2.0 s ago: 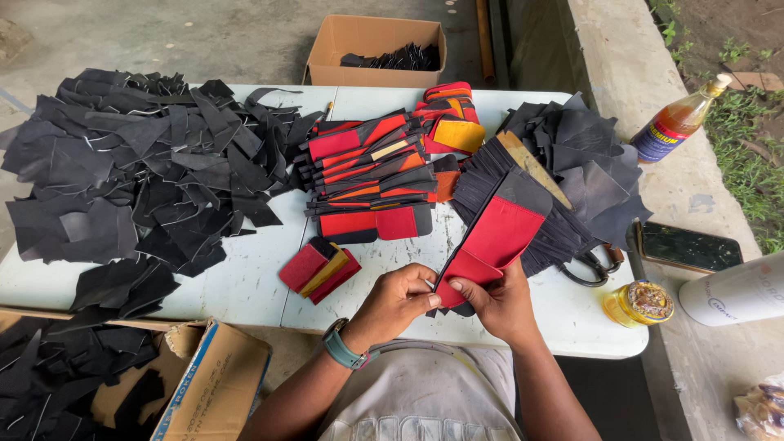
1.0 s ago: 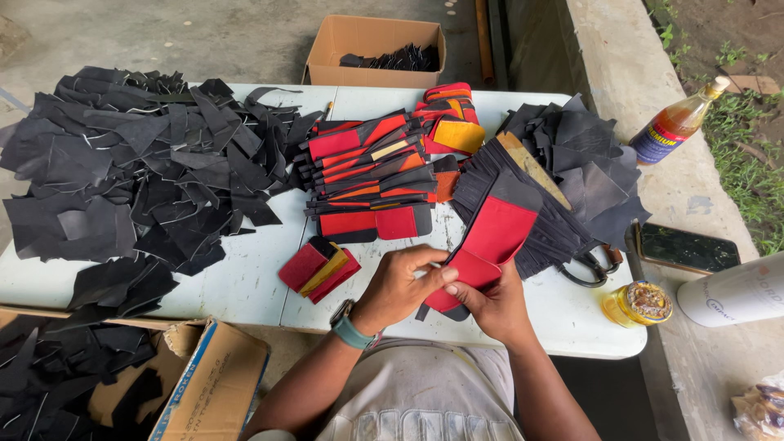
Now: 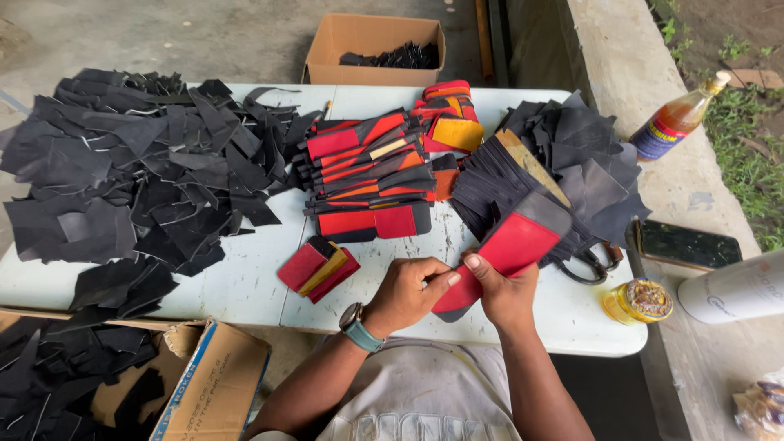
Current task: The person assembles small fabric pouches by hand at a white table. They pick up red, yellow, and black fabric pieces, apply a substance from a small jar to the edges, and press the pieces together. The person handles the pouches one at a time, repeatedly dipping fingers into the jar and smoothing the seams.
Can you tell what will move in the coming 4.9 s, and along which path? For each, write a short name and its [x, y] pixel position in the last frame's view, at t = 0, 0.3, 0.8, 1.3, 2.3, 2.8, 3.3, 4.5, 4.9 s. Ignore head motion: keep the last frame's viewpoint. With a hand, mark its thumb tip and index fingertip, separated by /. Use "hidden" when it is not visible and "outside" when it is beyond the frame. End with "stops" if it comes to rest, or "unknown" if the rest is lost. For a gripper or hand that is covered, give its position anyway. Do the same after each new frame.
long red and black pouch panel: [502, 254] [507, 249] [500, 250] [383, 221] stops
black zipper strip: hidden hidden hidden [454, 287] [448, 288] [528, 234] [705, 255] [347, 274] [361, 270]
black zipper strip: hidden hidden hidden hidden hidden [479, 250] [428, 239] stops
left hand: [456, 276]/[448, 277] [450, 276]/[441, 278] [428, 275]/[409, 285] [342, 212]/[330, 197] [470, 259]/[472, 238] [450, 271]/[461, 269] [433, 266]/[434, 255] [338, 260]/[339, 254] [352, 264]/[354, 259]
right hand: [469, 255]/[473, 252] [474, 248]/[481, 243] [472, 253]/[481, 244] [463, 284]/[452, 262] [478, 251]/[487, 232] [604, 207]/[618, 209] outside [369, 279]/[363, 271] [363, 275]/[363, 269]

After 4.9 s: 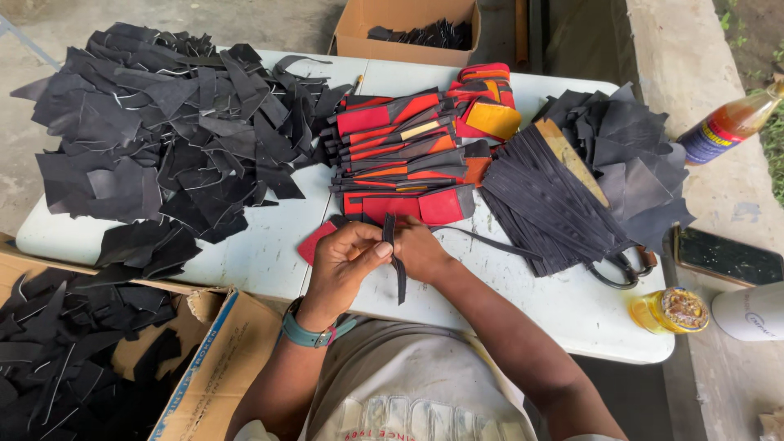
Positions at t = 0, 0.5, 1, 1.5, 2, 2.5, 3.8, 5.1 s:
black zipper strip: [394, 255] [417, 258] [465, 257] [459, 276] [435, 296] [461, 293] [469, 279] [448, 283]
red and black fabric piece: hidden [450, 253] [496, 290] [488, 285] [474, 283] [498, 289] [503, 271] [487, 269]
left hand: [386, 248]/[388, 243] [416, 242]/[420, 235] [464, 258]/[472, 239] [463, 265]/[471, 243] [472, 251]/[467, 255] [471, 270]/[487, 252] [459, 302]/[468, 281] [453, 284]/[455, 280]
right hand: [387, 260]/[388, 253] [469, 254]/[464, 235] [498, 262]/[507, 244] [488, 254]/[499, 239] [476, 278]/[492, 235] [496, 285]/[483, 246] [499, 268]/[503, 233] [480, 267]/[491, 232]

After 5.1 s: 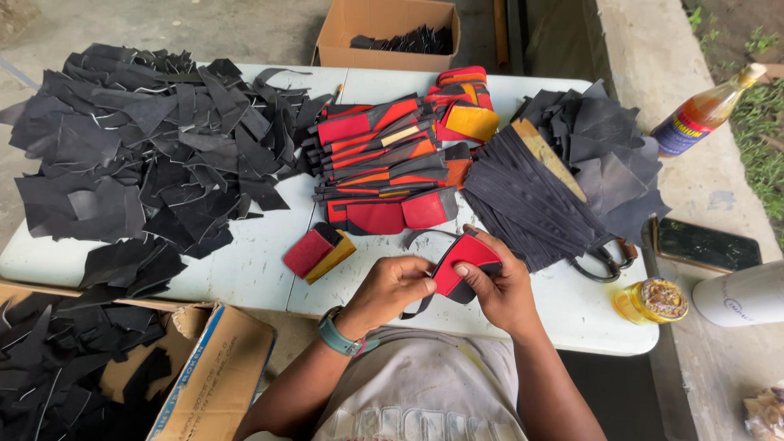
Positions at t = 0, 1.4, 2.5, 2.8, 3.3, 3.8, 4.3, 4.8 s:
black zipper strip: [429, 284] [420, 257] [332, 250] [337, 265] [350, 259] [420, 270] [429, 247] [430, 267]
red and black fabric piece: [464, 268] [434, 269] [351, 212] [332, 202] [359, 222] [451, 200] [447, 202] [455, 208]
yellow and black fabric piece: [332, 256] [332, 256] hidden hidden [369, 258] [452, 292] stops
left hand: [434, 285]/[436, 281] [421, 269]/[414, 272] [329, 241]/[334, 240] [323, 241]/[329, 235] [347, 242]/[348, 235] [426, 241]/[432, 221] [427, 237]/[437, 223] [415, 235]/[442, 230]
right hand: [458, 267]/[468, 231] [438, 248]/[448, 225] [371, 261]/[348, 250] [364, 257]/[346, 250] [385, 258]/[384, 243] [453, 265]/[465, 250] [453, 258]/[479, 243] [452, 259]/[480, 242]

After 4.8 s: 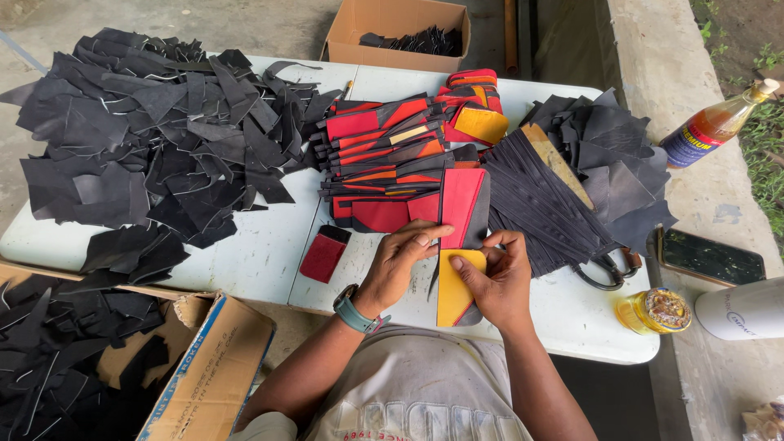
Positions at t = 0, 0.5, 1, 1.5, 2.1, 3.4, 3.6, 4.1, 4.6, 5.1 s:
black zipper strip: [436, 266] [427, 278] [453, 249] [451, 253] hidden [462, 247] [463, 246] [458, 247] [464, 243] [465, 241]
red and black fabric piece: [464, 208] [465, 215] [491, 223] [490, 225] [515, 230] [509, 216] [512, 215] [516, 219] [519, 215] [522, 219]
yellow and black fabric piece: [461, 287] [451, 294] [453, 294] [458, 297] [461, 293] [479, 278] [481, 275] [471, 273] [476, 268] [476, 264]
left hand: [422, 233]/[449, 230] [442, 252]/[449, 237] [439, 266]/[449, 249] [438, 269]/[446, 263] [464, 257]/[456, 256] [446, 274]/[457, 262] [445, 279]/[459, 265] [434, 287]/[446, 266] [438, 294]/[450, 279] [438, 290]/[446, 266]
right hand: [457, 259]/[487, 243] [454, 263]/[480, 231] [461, 269]/[472, 239] [461, 268]/[474, 236] [465, 280]/[478, 249] [471, 271]/[475, 246] [473, 270]/[479, 246] [468, 268]/[477, 249] [466, 279]/[483, 239] [468, 272]/[486, 239]

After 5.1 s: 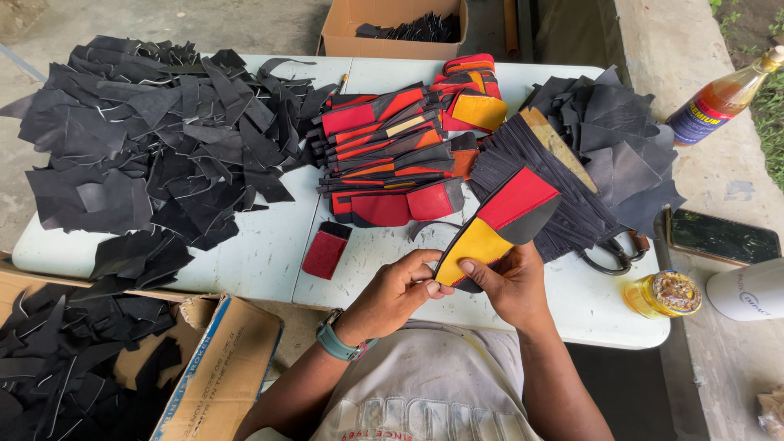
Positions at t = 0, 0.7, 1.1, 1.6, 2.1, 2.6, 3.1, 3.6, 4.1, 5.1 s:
red and black fabric piece: [518, 206] [512, 203] [502, 212] [510, 214] [502, 230] [513, 215] [550, 215] [538, 214] [442, 206] [442, 206]
yellow and black fabric piece: [472, 255] [467, 253] [460, 267] [452, 282] [454, 270] [454, 266] [473, 260] [456, 250] [386, 208] [386, 208]
dark red and black fabric piece: [326, 250] [326, 250] [326, 250] [326, 250] [326, 250] [326, 250] [326, 250] [326, 250] [330, 244] [434, 270]
left hand: [435, 283]/[443, 258] [438, 270]/[439, 277] [454, 249]/[448, 249] [458, 255]/[450, 258] [461, 238]/[460, 233] [454, 241]/[447, 244] [454, 262]/[446, 266] [421, 250]/[415, 254] [341, 245]/[319, 212] [421, 254]/[415, 211]
right hand: [465, 262]/[482, 228] [460, 264]/[478, 229] [452, 275]/[469, 238] [472, 248]/[479, 235] [474, 240]/[467, 230] [467, 242]/[467, 231] [490, 235]/[498, 225] [485, 235]/[497, 224] [458, 252]/[460, 229] [458, 158]/[475, 142]

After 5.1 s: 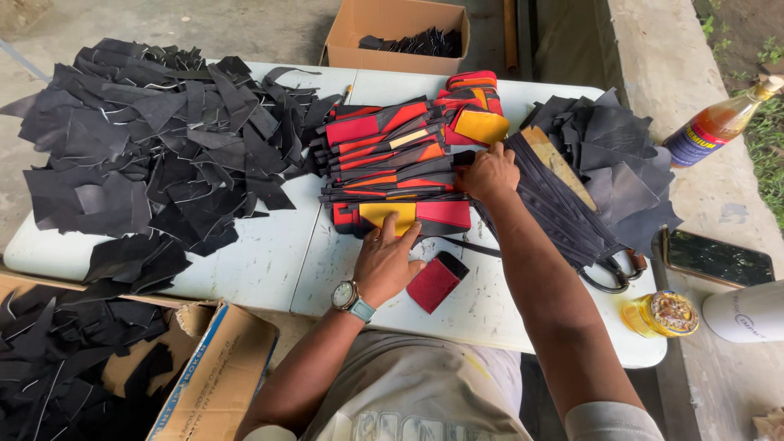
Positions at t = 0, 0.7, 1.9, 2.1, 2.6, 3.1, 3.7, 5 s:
dark red and black fabric piece: [436, 282] [436, 282] [436, 282] [436, 282] [436, 282] [428, 253] [441, 292] hidden
orange and black fabric piece: [463, 169] [481, 150] [478, 273] [478, 273] [478, 273] [479, 275] [468, 257] [499, 275]
small yellow glue jar: [655, 316] [655, 316] [557, 335] [542, 358] [550, 309] stops
glue-crusted jar lid: [674, 312] [674, 312] [576, 329] [574, 353] [614, 319] [621, 319] [629, 318] hidden
left hand: [423, 266]/[417, 223] [414, 264]/[413, 225] [563, 380]/[564, 313] [540, 398]/[546, 362] [549, 343]/[552, 290] [479, 283]/[466, 254] [471, 260]/[470, 241] [495, 268]/[505, 246]
right hand: [461, 171]/[477, 156] [483, 141]/[500, 132] [561, 317]/[569, 305] [593, 342]/[578, 326] [587, 327]/[613, 294] [530, 339]/[536, 304] [550, 338]/[542, 315] [554, 325]/[526, 274]

